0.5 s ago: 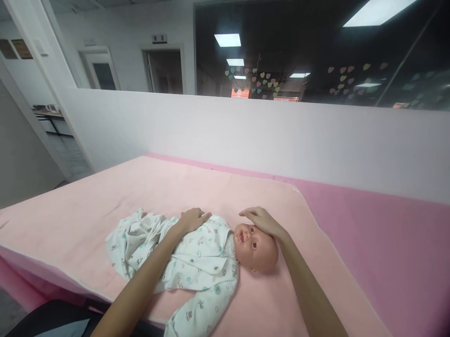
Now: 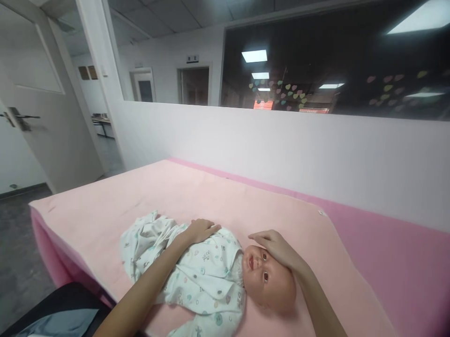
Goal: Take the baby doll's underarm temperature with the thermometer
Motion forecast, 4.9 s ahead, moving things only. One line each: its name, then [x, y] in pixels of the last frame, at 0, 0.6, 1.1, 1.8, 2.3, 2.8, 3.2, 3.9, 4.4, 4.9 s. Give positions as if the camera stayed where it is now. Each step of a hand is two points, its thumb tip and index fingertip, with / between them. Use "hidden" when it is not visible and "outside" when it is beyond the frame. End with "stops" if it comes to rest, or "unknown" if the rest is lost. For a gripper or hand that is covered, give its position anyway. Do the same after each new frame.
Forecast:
thermometer with blue end: hidden hidden hidden hidden hidden hidden [260, 249] [236, 228] [234, 233] [256, 228]
left hand: [220, 225]/[210, 236] [219, 225]/[211, 234] [220, 224]/[217, 227] [231, 245]/[225, 251] [226, 257]/[229, 249] [223, 246]/[225, 240] [217, 267]/[222, 268] [219, 220]/[221, 234] [220, 224]/[223, 236] [223, 228]/[232, 239]
right hand: [255, 239]/[261, 254] [256, 236]/[252, 247] [254, 240]/[266, 255] [227, 261]/[228, 264] [228, 252]/[227, 253] [234, 250]/[235, 249] [280, 234]/[276, 246] [257, 229]/[252, 242] [247, 223]/[259, 243] [273, 216]/[293, 238]

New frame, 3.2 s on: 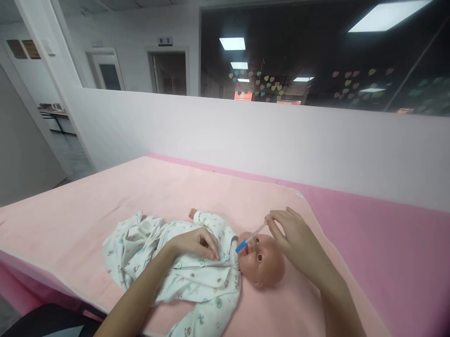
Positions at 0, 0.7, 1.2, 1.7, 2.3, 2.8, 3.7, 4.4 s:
thermometer with blue end: [254, 234] [229, 218] [227, 223] [249, 215] [256, 325] [243, 302] [245, 312] [245, 312]
baby doll in white patterned onesie: [198, 262] [199, 262] [199, 262] [199, 262] [191, 261] [185, 264] [187, 264] [194, 261]
left hand: [214, 257]/[219, 257] [212, 213]/[215, 225] [213, 216]/[217, 227] [217, 220]/[225, 228] [227, 254]/[227, 256] [225, 256]/[225, 259] [222, 251]/[222, 256] [219, 257]/[222, 255]
right hand: [272, 218]/[268, 229] [249, 216]/[246, 229] [240, 212]/[252, 229] [264, 202]/[282, 220] [270, 328]/outside [247, 316]/[248, 336] [229, 255]/[224, 257] [229, 244]/[229, 256]

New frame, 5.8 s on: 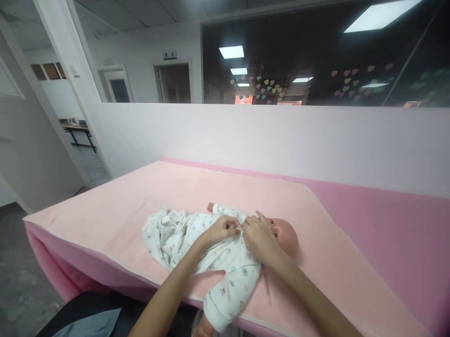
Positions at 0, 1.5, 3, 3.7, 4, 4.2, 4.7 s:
left hand: [241, 231]/[241, 231] [221, 237]/[225, 234] [222, 236]/[227, 236] [209, 242]/[212, 234] [205, 244]/[210, 238] [204, 241]/[209, 235] [203, 241]/[207, 235]
right hand: [246, 229]/[243, 233] [225, 235]/[226, 235] [230, 234]/[226, 235] [223, 235]/[221, 231] [211, 238]/[209, 242] stops

